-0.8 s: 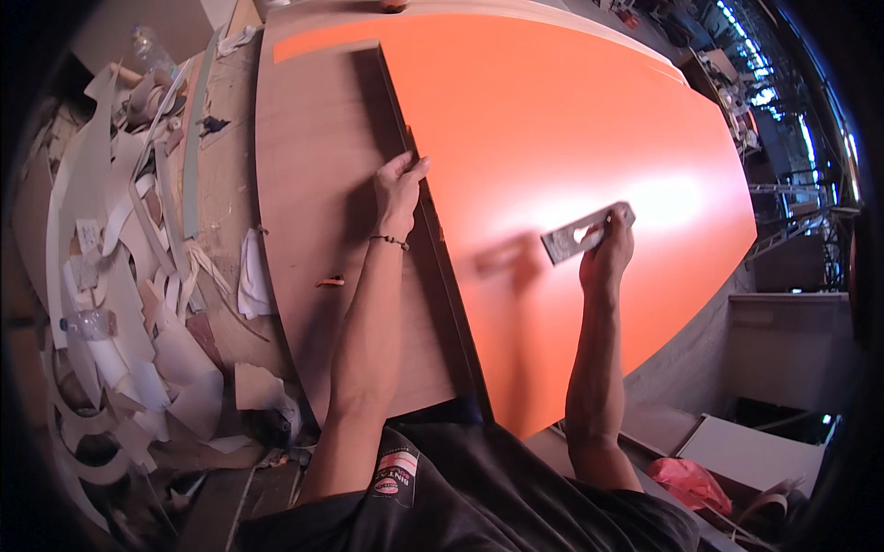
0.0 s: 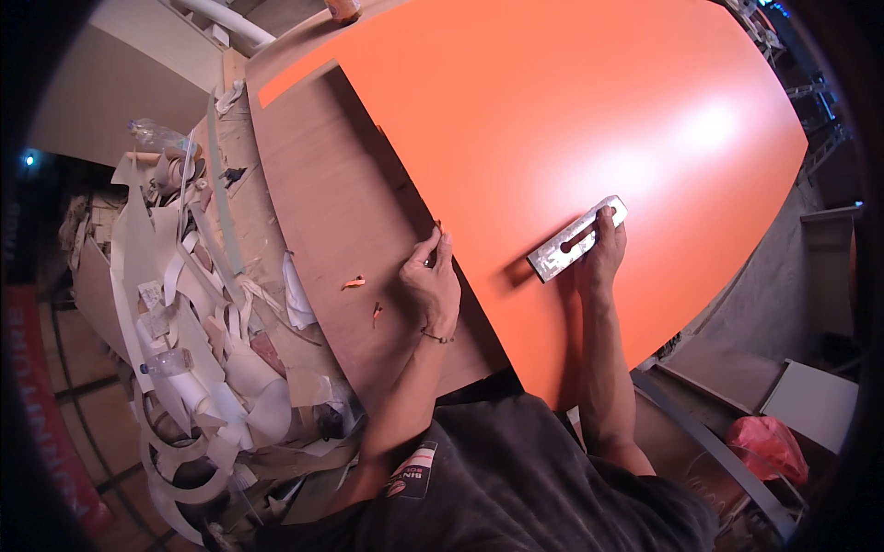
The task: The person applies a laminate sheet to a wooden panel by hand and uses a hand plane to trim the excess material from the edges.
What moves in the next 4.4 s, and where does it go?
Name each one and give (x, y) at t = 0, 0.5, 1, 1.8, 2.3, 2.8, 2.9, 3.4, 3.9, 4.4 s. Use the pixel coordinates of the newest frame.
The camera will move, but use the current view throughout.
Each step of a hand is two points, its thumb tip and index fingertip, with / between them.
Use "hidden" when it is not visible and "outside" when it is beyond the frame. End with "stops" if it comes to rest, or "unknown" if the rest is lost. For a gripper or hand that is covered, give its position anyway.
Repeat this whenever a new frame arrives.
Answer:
slotted metal plane blade: (576, 239) (573, 240) (581, 244) (630, 246) (635, 256) (630, 214) (652, 219) (596, 208) (656, 262) (714, 327)
left hand: (443, 235)/(436, 224) (417, 207)/(416, 217) (385, 123)/(377, 119) (388, 111)/(378, 116) (370, 46)/(348, 38) (366, 78)/(338, 77) (384, 99)/(367, 97) (396, 134)/(393, 134) (368, 155)/(346, 157) (433, 201)/(416, 180)
right hand: (607, 206)/(598, 212) (602, 210)/(595, 216) (613, 209)/(600, 216) (664, 237)/(642, 221) (666, 244)/(651, 225) (667, 241)/(653, 227) (683, 261)/(673, 247) (648, 217)/(632, 191) (702, 284)/(693, 252) (740, 370)/(741, 341)

